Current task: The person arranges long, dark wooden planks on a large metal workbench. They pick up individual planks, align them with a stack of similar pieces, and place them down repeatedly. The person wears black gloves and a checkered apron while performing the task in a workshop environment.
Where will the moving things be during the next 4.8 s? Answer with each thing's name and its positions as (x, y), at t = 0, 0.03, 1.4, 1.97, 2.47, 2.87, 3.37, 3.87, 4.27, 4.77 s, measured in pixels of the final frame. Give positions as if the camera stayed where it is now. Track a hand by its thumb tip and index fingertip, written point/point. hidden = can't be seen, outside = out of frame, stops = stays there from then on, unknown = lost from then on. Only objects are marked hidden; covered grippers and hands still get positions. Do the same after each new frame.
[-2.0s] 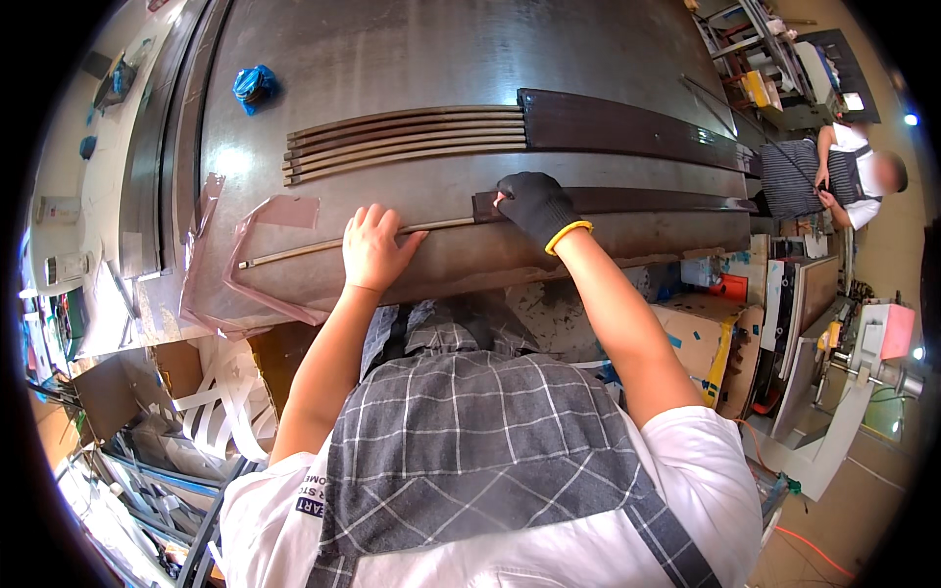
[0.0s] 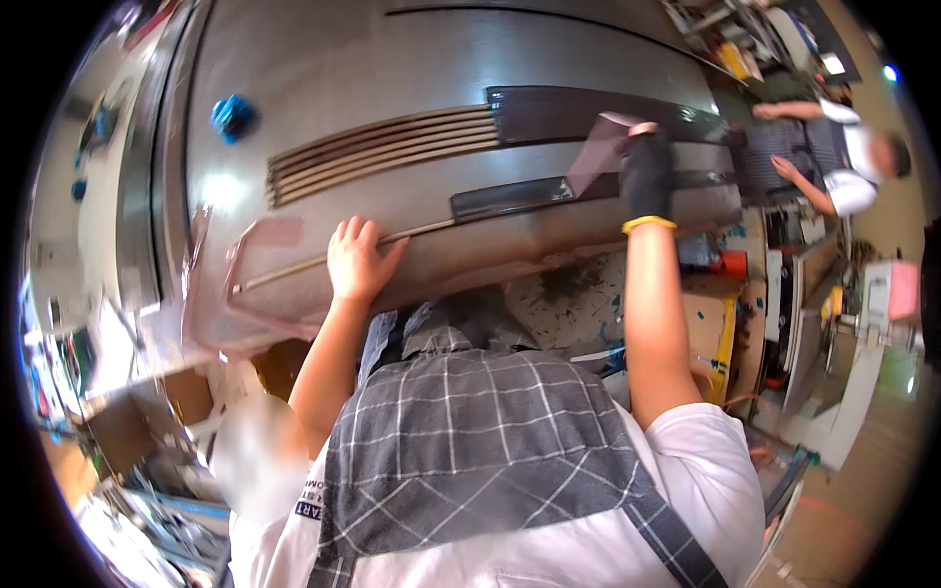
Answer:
long wooden rod with dark strip: (485, 209) (491, 206) (712, 170) (712, 170) hidden hidden hidden hidden hidden hidden
long wooden rod with dark strip: (493, 147) (493, 147) (493, 147) (493, 147) (493, 147) (493, 147) (499, 148) (505, 184) (483, 200) (517, 192)
pink translucent film strip: (598, 153) (627, 155) (266, 307) (227, 323) (220, 325) (250, 294) stops
left hand: (405, 240)/(383, 240) (401, 242)/(380, 241) (236, 272)/(224, 277) (155, 307)/(172, 312) (160, 309)/(157, 317) (319, 202)/(314, 184) (408, 173)/(396, 161) (374, 234)/(356, 233) (371, 241)/(354, 238) (363, 241)/(347, 238)
right hand: (630, 132)/(631, 136) (680, 130)/(675, 134) (511, 231)/(513, 232) (659, 150)/(643, 149) (673, 284)/(656, 273) (669, 245)/(656, 254) (507, 175)/(505, 187) (539, 213)/(545, 207) (608, 165)/(629, 149) (394, 253)/(417, 191)

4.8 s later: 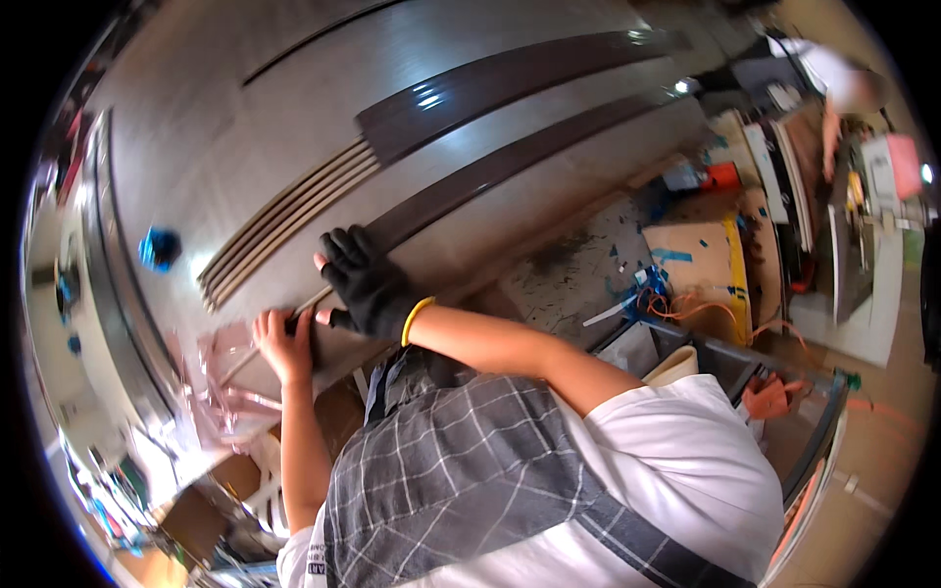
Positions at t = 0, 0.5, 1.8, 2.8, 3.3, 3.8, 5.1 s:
long wooden rod with dark strip: (412, 220) (531, 148) (415, 220) (581, 123) (530, 144) (400, 219) (358, 257)
left hand: (305, 312)/(289, 317) (280, 338)/(264, 344) (309, 320)/(288, 320) (270, 378)/(253, 370) (283, 359)/(265, 360) (313, 319)/(295, 324) (321, 306)/(299, 314)
right hand: (327, 321)/(322, 256) (589, 107)/(615, 89) (310, 322)/(292, 261) (661, 74)/(678, 68) (617, 99)/(635, 74) (357, 308)/(349, 231) (381, 238)/(386, 230)

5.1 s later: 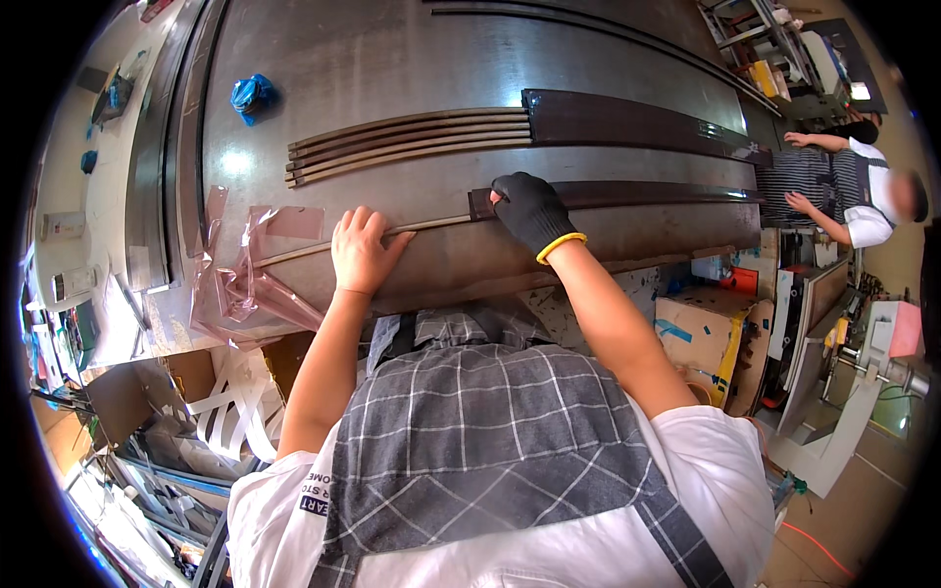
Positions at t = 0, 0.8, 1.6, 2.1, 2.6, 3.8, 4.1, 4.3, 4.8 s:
long wooden rod with dark strip: (485, 207) (514, 203) (506, 203) (619, 191) (640, 190) (640, 190) hidden hidden hidden
long wooden rod with dark strip: (522, 143) (522, 143) (522, 143) (522, 143) (522, 143) (533, 168) (519, 193) (513, 195) (548, 194)
pink translucent film strip: (588, 194) (597, 192) (548, 180) (820, 312) (545, 260) (262, 303) stops
left hand: (406, 235)/(381, 232) (407, 230)/(383, 231) (346, 243)/(331, 236) (461, 210)/(444, 202) (498, 249)/(499, 294) (433, 192)/(413, 187) (367, 235)/(348, 231) (380, 231)/(363, 221) (398, 233)/(381, 229)
right hand: (494, 203)/(500, 198) (596, 228)/(600, 226) (568, 167)/(571, 171) (814, 346)/(815, 347) (619, 212)/(617, 213) (547, 241)/(537, 250) (577, 241)/(580, 243) (630, 187)/(643, 180) (454, 219)/(489, 171)

